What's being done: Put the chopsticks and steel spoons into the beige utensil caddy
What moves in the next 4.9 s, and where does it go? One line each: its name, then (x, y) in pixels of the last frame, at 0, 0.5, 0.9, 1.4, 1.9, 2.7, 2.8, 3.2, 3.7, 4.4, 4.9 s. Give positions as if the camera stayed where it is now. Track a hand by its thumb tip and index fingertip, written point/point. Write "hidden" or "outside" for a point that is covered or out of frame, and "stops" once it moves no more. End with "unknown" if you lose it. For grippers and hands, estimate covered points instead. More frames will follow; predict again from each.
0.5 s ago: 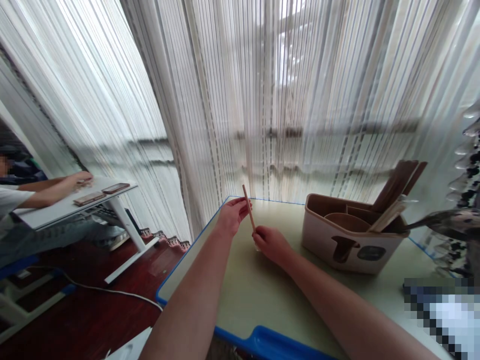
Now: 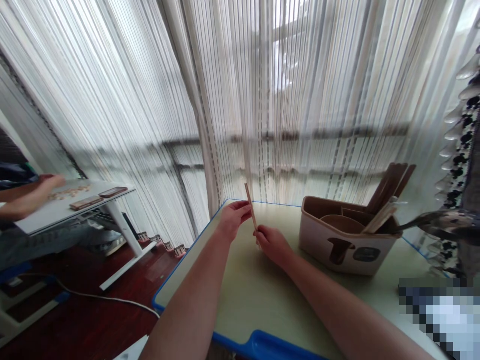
wrapped pair of light wooden chopsticks: (252, 212) (257, 213) (271, 212) (316, 200) (397, 180) (383, 207) (387, 214) (385, 216) (387, 221) (388, 221) (383, 222)
left hand: (252, 206)/(250, 204) (260, 208)/(259, 205) (272, 212)/(271, 206) (311, 214)/(309, 212) (373, 198)/(369, 194) (369, 225)/(371, 221) (369, 225)/(373, 223) (368, 227)/(374, 226) (374, 230)/(376, 228) (375, 230)/(376, 230) (377, 232)/(380, 225)
right hand: (258, 232)/(254, 239) (265, 208)/(264, 206) (271, 191)/(268, 192) (316, 168)/(310, 164) (419, 136)/(408, 132) (401, 189)/(388, 189) (405, 197)/(391, 198) (404, 203)/(388, 206) (396, 209)/(384, 211) (391, 200)/(386, 207) (396, 195)/(376, 192)

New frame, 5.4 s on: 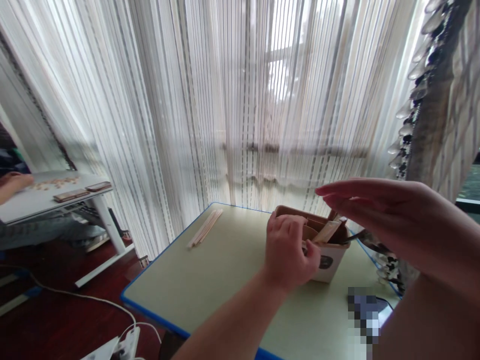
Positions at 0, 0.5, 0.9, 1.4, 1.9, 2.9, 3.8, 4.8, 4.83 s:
wrapped pair of light wooden chopsticks: hidden hidden hidden (215, 215) (221, 215) (237, 218) (248, 202) (306, 200) (309, 201)
left hand: (306, 240)/(308, 221) (218, 204)/(220, 202) (208, 214)/(210, 208) (208, 225)/(209, 224) (213, 221)/(214, 221) (233, 229)/(235, 229) (242, 229)/(245, 227) (295, 225)/(293, 223) (299, 225)/(297, 223)
right hand: (333, 202)/(322, 195) (270, 179)/(267, 167) (223, 234)/(221, 233) (225, 235)/(225, 235) (232, 230)/(231, 229) (243, 210)/(242, 212) (246, 194)/(247, 194) (318, 174)/(315, 172) (325, 173)/(321, 172)

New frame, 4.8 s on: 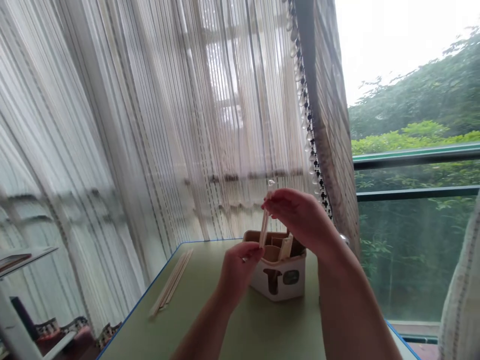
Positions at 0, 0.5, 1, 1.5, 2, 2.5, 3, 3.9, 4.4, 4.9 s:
wrapped pair of light wooden chopsticks: (265, 226) (282, 225) (283, 239) (284, 246) (277, 247) (274, 245) (280, 245) (285, 248) stops
left hand: (264, 250)/(263, 247) (279, 246)/(281, 239) (280, 252)/(284, 244) (278, 254)/(283, 248) (276, 257)/(281, 252) (275, 254)/(278, 251) (279, 257)/(283, 252) (266, 257)/(256, 232) (198, 268)/(198, 261) (189, 273)/(192, 271)
right hand: (267, 204)/(266, 202) (289, 205)/(283, 183) (289, 219)/(280, 222) (292, 233)/(285, 230) (285, 237)/(279, 238) (296, 242)/(285, 243) (290, 241)/(287, 241) (260, 221)/(261, 216) (203, 250)/(200, 249) (216, 265)/(217, 258)

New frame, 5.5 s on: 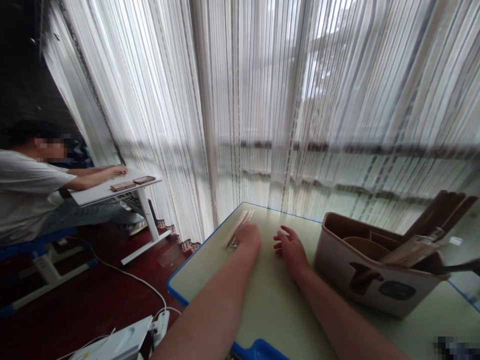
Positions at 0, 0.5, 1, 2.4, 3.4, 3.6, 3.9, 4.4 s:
wrapped pair of light wooden chopsticks: (247, 219) (249, 219) (254, 221) (258, 223) (272, 208) (283, 211) (288, 211) (289, 208)
left hand: (250, 229)/(253, 230) (251, 228)/(251, 228) (249, 231)/(250, 231) (251, 229)/(253, 231) (264, 220)/(267, 218) (272, 226)/(276, 225) (279, 229)/(282, 228) (274, 229)/(279, 228)
right hand: (278, 230)/(279, 226) (277, 231)/(278, 227) (274, 232)/(274, 229) (274, 232)/(272, 232) (281, 216)/(280, 212) (284, 211)/(280, 210) (293, 202)/(287, 199) (302, 196)/(297, 195)

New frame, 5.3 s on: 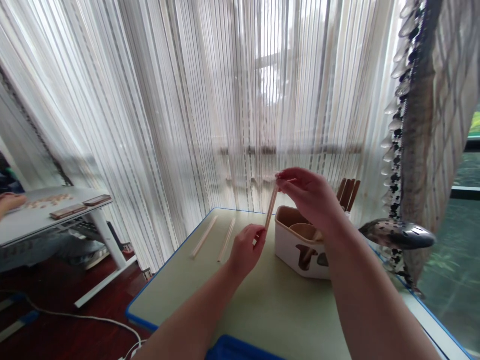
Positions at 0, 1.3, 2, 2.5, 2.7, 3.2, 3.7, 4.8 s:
wrapped pair of light wooden chopsticks: (271, 208) (317, 197) (309, 215) (314, 220) (318, 221) (317, 221) (317, 223) (323, 228)
left hand: (263, 233)/(266, 232) (306, 220)/(309, 216) (306, 227)/(309, 225) (308, 227)/(313, 225) (311, 229)/(315, 228) (311, 229)/(314, 226) (311, 232)/(315, 229) (312, 238)/(317, 239)
right hand: (278, 182)/(276, 178) (332, 169)/(330, 161) (310, 198)/(309, 198) (314, 202)/(312, 198) (319, 200)/(318, 200) (322, 202)/(319, 202) (323, 207)/(320, 207) (326, 194)/(328, 203)

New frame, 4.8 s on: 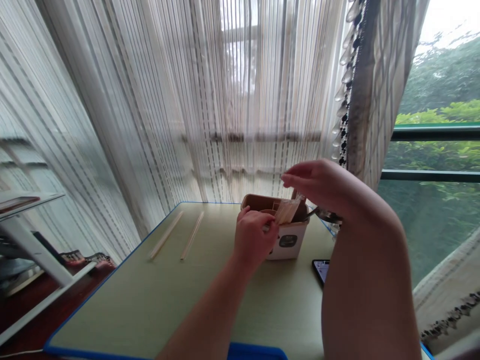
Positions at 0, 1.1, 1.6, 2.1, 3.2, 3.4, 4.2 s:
wrapped pair of light wooden chopsticks: (192, 236) (192, 236) (192, 236) (192, 236) (194, 229) (198, 228) (199, 223)
left hand: (273, 223)/(277, 224) (190, 207)/(193, 203) (181, 227)/(178, 226) unknown
right hand: (283, 178)/(286, 188) (214, 172)/(212, 162) (188, 253)/(188, 241) (188, 252)/(186, 242) (194, 247)/(201, 246) (210, 239)/(208, 239) (201, 233)/(201, 231)

